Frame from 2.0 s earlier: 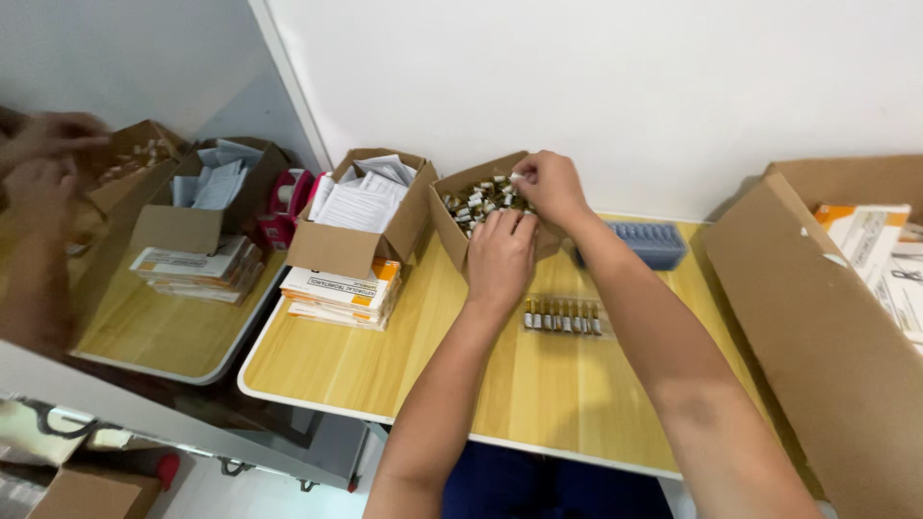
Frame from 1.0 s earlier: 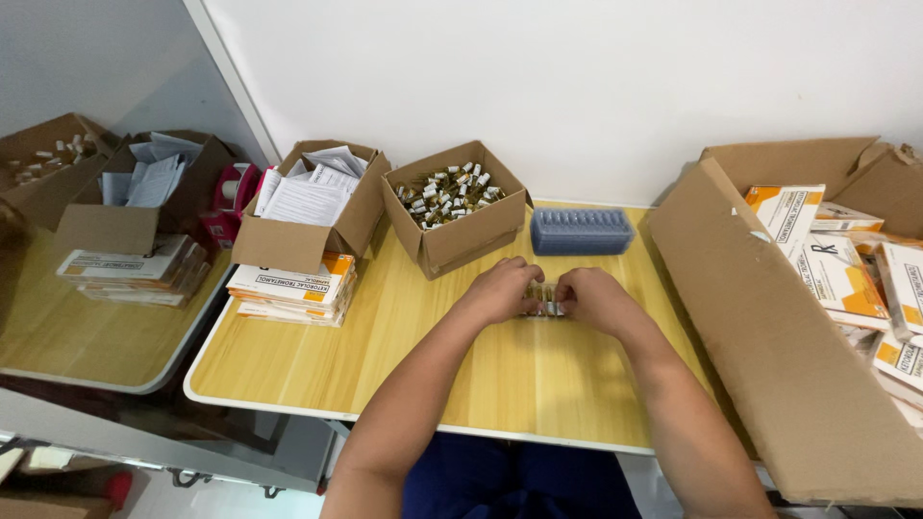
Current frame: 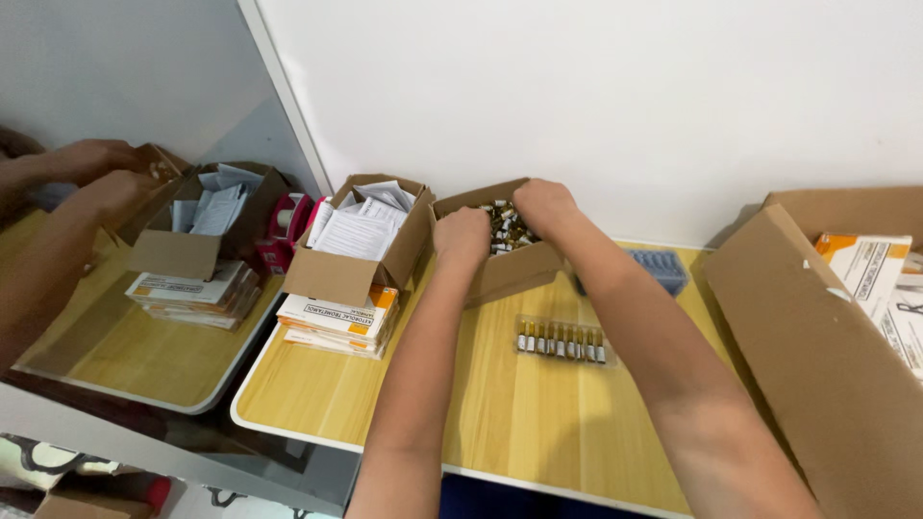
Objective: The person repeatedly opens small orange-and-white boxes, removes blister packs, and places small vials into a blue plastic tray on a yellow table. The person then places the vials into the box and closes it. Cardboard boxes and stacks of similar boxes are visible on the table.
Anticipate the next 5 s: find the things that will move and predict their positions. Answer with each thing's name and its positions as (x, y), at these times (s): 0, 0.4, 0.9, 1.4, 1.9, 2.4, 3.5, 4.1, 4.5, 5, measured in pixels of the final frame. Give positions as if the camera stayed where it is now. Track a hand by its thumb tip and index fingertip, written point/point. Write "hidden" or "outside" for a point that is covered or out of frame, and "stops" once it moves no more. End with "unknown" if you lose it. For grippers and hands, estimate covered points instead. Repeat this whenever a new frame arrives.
clear plastic vial tray: (562, 342) (562, 342) (562, 342) (610, 364) (609, 359) (598, 367) stops
orange-and-white medicine box: hidden hidden hidden hidden hidden hidden (663, 251) (580, 297) (594, 318) (579, 305)
small amber vial: hidden hidden (610, 321) (621, 356) hidden hidden hidden hidden hidden hidden
left hand: (473, 228)/(475, 232) (477, 211)/(478, 210) (581, 325)/(578, 291) (580, 383)/(589, 338) (581, 382)/(590, 335) (871, 326)/(879, 300) (636, 288)/(661, 210) (591, 331)/(594, 267) (597, 336)/(581, 283) (574, 337)/(596, 299)
right hand: (532, 209)/(530, 211) (534, 218)/(530, 221) (609, 318)/(604, 292) (620, 345)/(621, 330) (622, 358)/(620, 346) (812, 303)/(793, 284) (721, 280)/(715, 259) (611, 328)/(635, 302) (637, 337)/(646, 314) (634, 355)/(623, 343)

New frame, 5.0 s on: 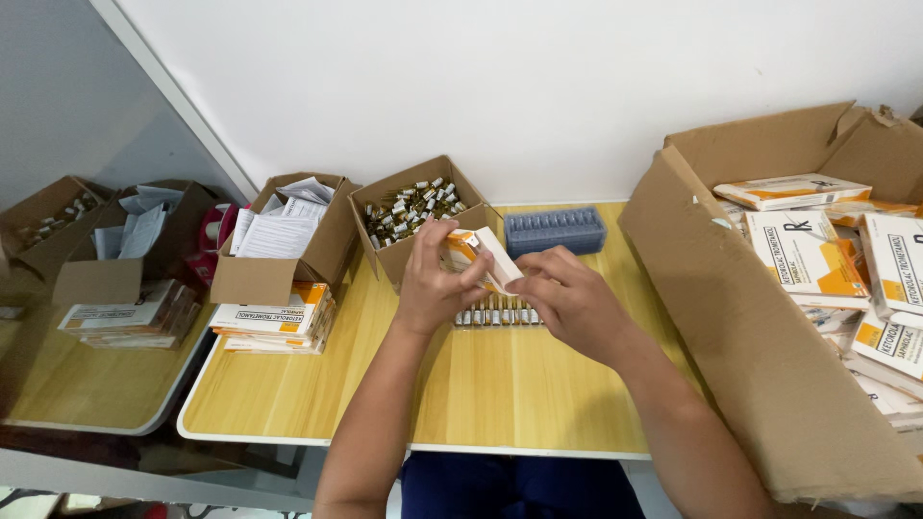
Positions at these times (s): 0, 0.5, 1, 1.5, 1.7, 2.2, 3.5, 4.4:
clear plastic vial tray: (498, 313) (498, 313) (486, 311) (475, 310) (478, 311) (481, 307) (522, 277) (515, 328)
orange-and-white medicine box: (480, 261) (481, 263) (438, 304) (361, 354) stops
folded paper leaflet: hidden hidden hidden hidden hidden (288, 229) (478, 332) (475, 331)
left hand: (490, 292)/(490, 252) (485, 291)/(479, 236) (454, 339)/(443, 257) (336, 284)/(330, 280) (276, 256)/(285, 226) (280, 229)/(282, 233) (456, 325)/(457, 319) (468, 325)/(451, 291)
right hand: (527, 296)/(512, 287) (519, 302)/(507, 290) (471, 327)/(474, 312) (462, 345)/(452, 322) (466, 341)/(460, 319) (479, 329)/(473, 308) (545, 311)/(535, 272) (515, 360)/(495, 299)

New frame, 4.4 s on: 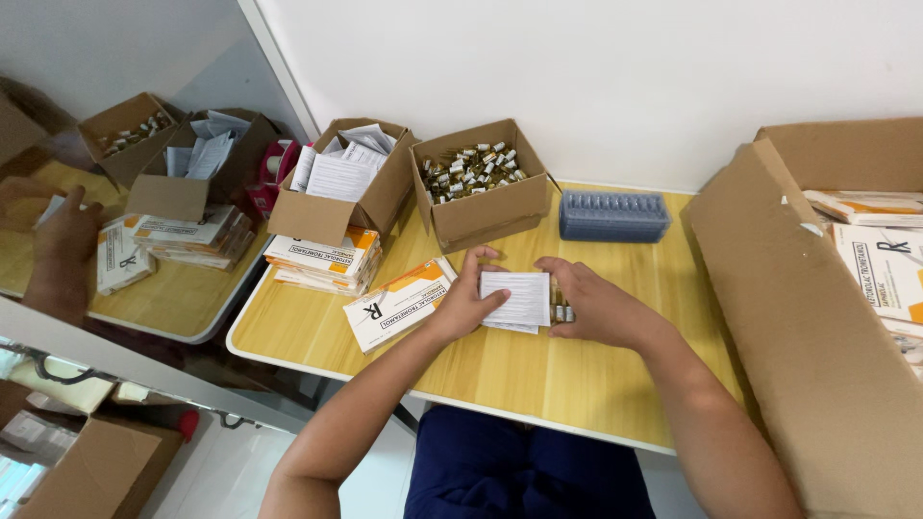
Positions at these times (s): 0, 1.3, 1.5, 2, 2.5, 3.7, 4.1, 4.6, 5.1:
orange-and-white medicine box: (401, 303) (401, 303) (401, 303) (402, 299) (424, 315) (491, 285) (580, 229) (580, 251) (564, 249)
left hand: (507, 293)/(495, 256) (504, 296)/(499, 268) (504, 297)/(500, 270) (469, 286)/(455, 240) (469, 342)/(482, 303) (533, 307)/(523, 243) (612, 251)/(567, 174) (613, 261)/(572, 208) (591, 264)/(559, 226)
right hand: (552, 336)/(542, 271) (519, 338)/(509, 296) (522, 346)/(512, 297) (534, 324)/(528, 285) (530, 338)/(520, 300) (533, 292)/(534, 251) (603, 239)/(611, 217) (609, 245)/(600, 241) (587, 249)/(575, 241)

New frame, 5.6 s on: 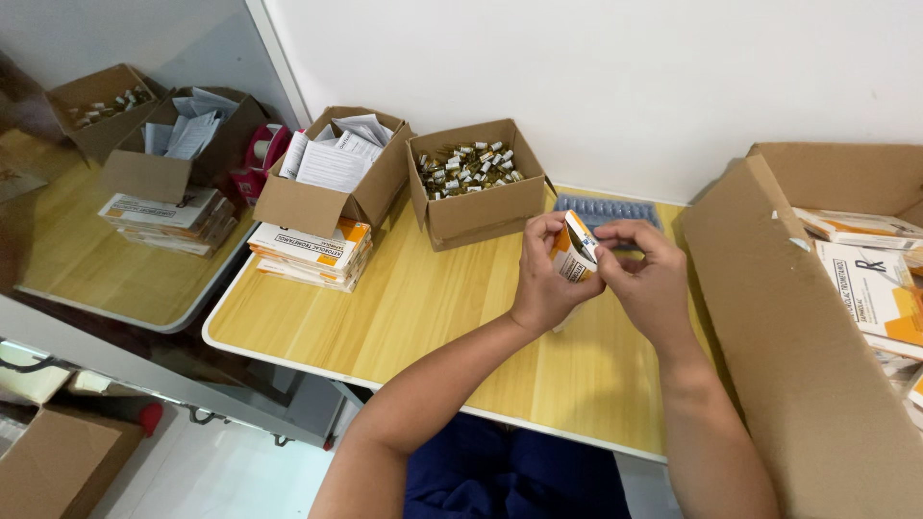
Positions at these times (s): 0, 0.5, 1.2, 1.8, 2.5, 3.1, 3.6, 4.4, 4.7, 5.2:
orange-and-white medicine box: (573, 254) (573, 253) (562, 253) (566, 247) (561, 251) (568, 246) (560, 251) (566, 238) (561, 241) (568, 233)
left hand: (602, 267)/(559, 222) (607, 269)/(560, 225) (604, 271)/(562, 232) (601, 261)/(552, 213) (585, 261)/(560, 209) (588, 277)/(562, 198) (570, 281)/(583, 199) (595, 267)/(582, 215) (591, 262)/(572, 219) (596, 259)/(559, 206)
right hand: (601, 248)/(600, 233) (602, 251)/(601, 238) (595, 253)/(595, 246) (601, 260)/(595, 248) (587, 247)/(592, 235) (597, 245)/(600, 240) (601, 245)/(601, 238) (598, 241)/(598, 232) (579, 247)/(591, 234) (579, 243)/(596, 237)

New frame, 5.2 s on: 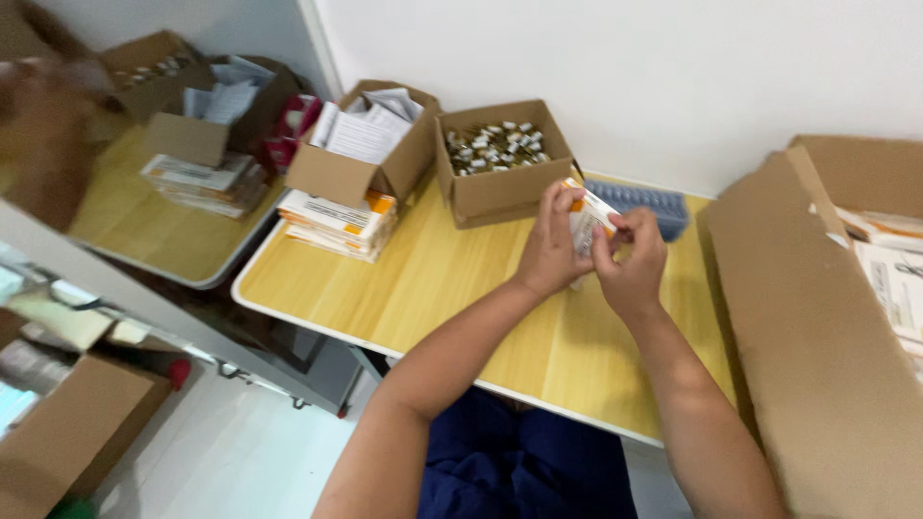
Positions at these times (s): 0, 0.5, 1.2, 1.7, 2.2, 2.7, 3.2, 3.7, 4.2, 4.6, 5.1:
orange-and-white medicine box: (587, 219) (376, 261) (329, 217) (319, 214) stops
orange-and-white medicine box: hidden hidden hidden hidden outside outside (710, 193) (570, 235) (578, 221) (587, 260) (590, 236)
left hand: (613, 246)/(580, 190) (409, 305)/(446, 235) (348, 252)/(346, 222) (359, 245)/(355, 222) (833, 306)/(851, 273) outside (607, 178)/(620, 173) (551, 226)/(551, 219) (576, 267)/(580, 218) (566, 295)/(590, 259) (578, 254)/(580, 214)
right hand: (597, 230)/(615, 224) (572, 244)/(589, 231) (562, 251)/(570, 248) (556, 258)/(564, 258) (850, 387)/(892, 380) outside (783, 385)/(808, 392) (552, 252)/(556, 212) (600, 242)/(596, 197) (607, 238)/(610, 226) (639, 212)/(634, 209)

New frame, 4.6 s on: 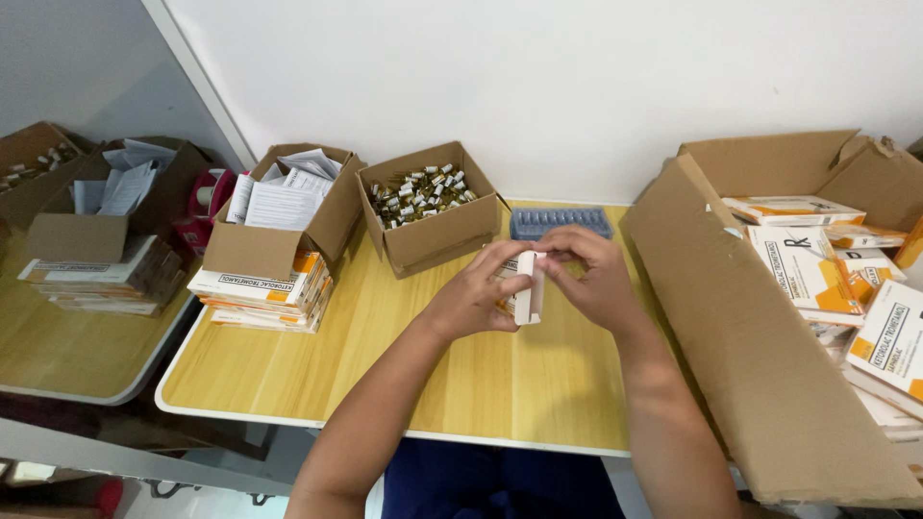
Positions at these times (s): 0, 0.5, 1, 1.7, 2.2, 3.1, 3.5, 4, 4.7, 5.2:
orange-and-white medicine box: (524, 285) (524, 260) (482, 330) (482, 330) (482, 330) (548, 288) (577, 288) stops
clear plastic vial tray: hidden hidden hidden (547, 224) (589, 213) (505, 295) (467, 332) stops
small amber vial: hidden hidden hidden hidden hidden hidden hidden hidden (486, 287) (473, 253)
small amber vial: hidden hidden hidden hidden hidden hidden hidden hidden (502, 268) (483, 325)
left hand: (516, 319)/(529, 282) (518, 277)/(514, 240) (509, 313)/(505, 272) (538, 283)/(504, 209) (528, 249)/(514, 214) (523, 302)/(514, 291) (400, 194)/(396, 188) (398, 180)/(401, 180) (493, 266)/(494, 249) (469, 232)/(468, 217)
right hand: (540, 260)/(540, 248) (566, 229)/(561, 226) (555, 242)/(559, 236) (581, 224)/(577, 225) (617, 204)/(605, 207) (570, 295)/(572, 280) (529, 274)/(529, 265) (524, 280)/(523, 269) (512, 264)/(510, 258) (477, 307)/(477, 311)

